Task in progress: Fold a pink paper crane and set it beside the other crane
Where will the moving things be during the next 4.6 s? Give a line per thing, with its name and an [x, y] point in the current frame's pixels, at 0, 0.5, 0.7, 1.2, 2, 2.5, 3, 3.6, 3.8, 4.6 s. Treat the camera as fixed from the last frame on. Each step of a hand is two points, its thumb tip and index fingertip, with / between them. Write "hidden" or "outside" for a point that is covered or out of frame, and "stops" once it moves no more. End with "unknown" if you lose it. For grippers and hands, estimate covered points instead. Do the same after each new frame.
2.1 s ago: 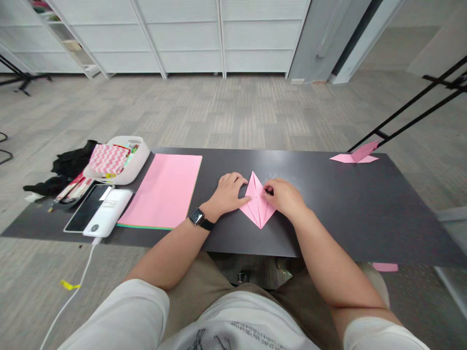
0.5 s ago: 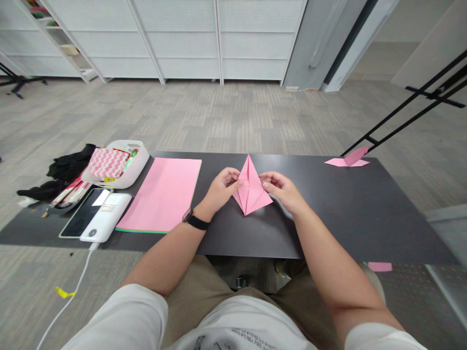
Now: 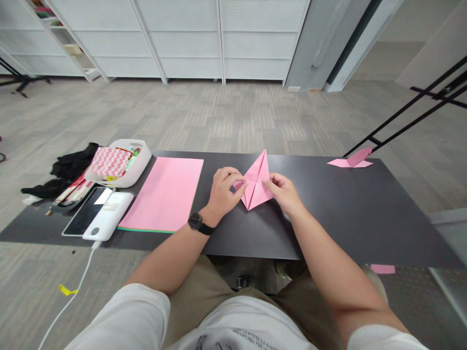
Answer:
pink partly folded origami paper: [255, 183] [251, 172] [250, 175] [254, 197] [254, 194] stops
left hand: [246, 184]/[244, 182] [249, 182]/[251, 179] [243, 179]/[246, 178] [244, 188]/[246, 178] [250, 206]/[256, 201] [250, 213]/[255, 200] [244, 205]/[253, 199] [245, 206]/[253, 200] [244, 205]/[253, 201] [248, 214]/[251, 205]
right hand: [261, 180]/[262, 184] [262, 184]/[254, 180] [271, 179]/[270, 169] [263, 192]/[261, 178] [259, 193]/[254, 192] [275, 201]/[261, 197] [274, 197]/[264, 197] [271, 198]/[263, 197] [269, 197]/[262, 197] [259, 193]/[257, 195]

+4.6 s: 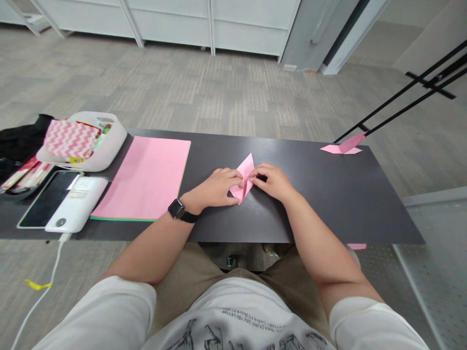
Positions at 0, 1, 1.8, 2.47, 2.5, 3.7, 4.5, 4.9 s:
left hand: [240, 201]/[243, 191] [241, 198]/[249, 186] [242, 188]/[248, 186] stops
right hand: [251, 179]/[250, 180] [251, 173]/[249, 173] [246, 187]/[247, 181] [245, 188]/[247, 181] [245, 188]/[248, 181] [244, 190]/[247, 181] [245, 201]/[245, 181] [252, 191]/[247, 184]

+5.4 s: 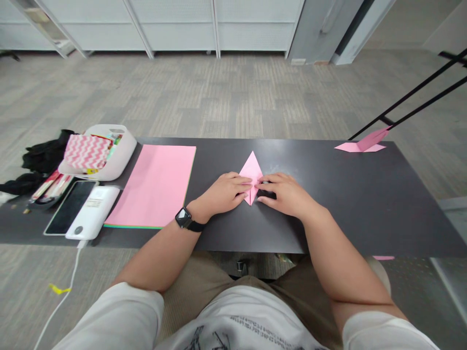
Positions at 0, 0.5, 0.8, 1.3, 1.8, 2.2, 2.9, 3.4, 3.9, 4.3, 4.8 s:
left hand: [248, 192]/[255, 191] [246, 194]/[255, 189] [245, 195]/[255, 186] [245, 196]/[255, 186] [248, 189]/[253, 189] [245, 189]/[253, 187] [248, 191]/[254, 187] [247, 190]/[253, 187] [251, 197]/[254, 185] [253, 201]/[255, 184] [253, 201]/[256, 181]
right hand: [260, 198]/[254, 189] [261, 203]/[255, 187] [261, 202]/[255, 187] [261, 203]/[254, 187] [261, 200]/[255, 188] [262, 206]/[252, 194] [263, 207]/[252, 195] [263, 209]/[252, 200] [265, 209]/[252, 203] [262, 189]/[256, 184] [264, 186]/[258, 180]

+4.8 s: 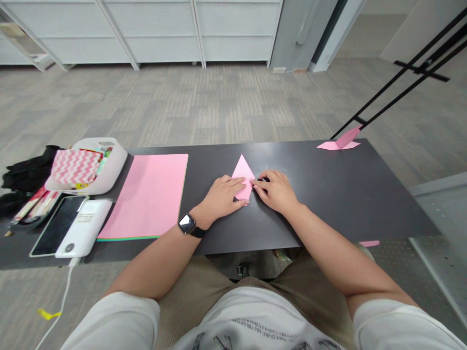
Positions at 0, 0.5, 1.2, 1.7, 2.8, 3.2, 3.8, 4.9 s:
left hand: [247, 202]/[248, 183] [247, 202]/[247, 184] [247, 202]/[247, 187] [245, 201]/[248, 183] [244, 202]/[247, 187] [242, 204]/[247, 187] [238, 200]/[246, 187] [222, 183]/[227, 178]
right hand: [256, 186]/[250, 182] [257, 185]/[252, 181] [256, 186]/[250, 183] [255, 191]/[247, 187] [254, 203]/[246, 205] [254, 205]/[246, 206] [254, 207]/[246, 209] [252, 189]/[250, 184]

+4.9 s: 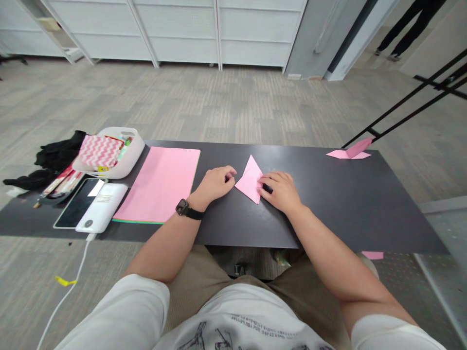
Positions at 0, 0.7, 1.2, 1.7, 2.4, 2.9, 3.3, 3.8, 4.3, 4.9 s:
left hand: [231, 180]/[236, 176] [241, 185]/[245, 184] [245, 185]/[240, 185] [245, 184]/[244, 186] [240, 190]/[240, 191] [244, 184]/[241, 185] [244, 184]/[242, 183] [242, 185]/[241, 182] [239, 179]/[238, 181] [239, 180]/[237, 181]
right hand: [259, 189]/[257, 184] [258, 191]/[256, 186] [255, 196]/[251, 190] [254, 197]/[249, 196] [254, 199]/[249, 199] [253, 197]/[250, 194] [252, 197]/[251, 191] [253, 196]/[246, 193] [253, 196]/[247, 192] [253, 196]/[244, 188]

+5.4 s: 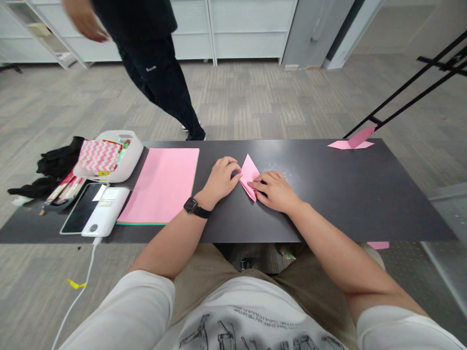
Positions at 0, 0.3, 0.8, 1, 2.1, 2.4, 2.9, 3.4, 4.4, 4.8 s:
left hand: [240, 174]/[240, 174] [249, 186]/[256, 187] [247, 194]/[257, 194] [247, 194]/[257, 194] [247, 201]/[256, 198] [247, 203]/[257, 197] [247, 208]/[256, 200] stops

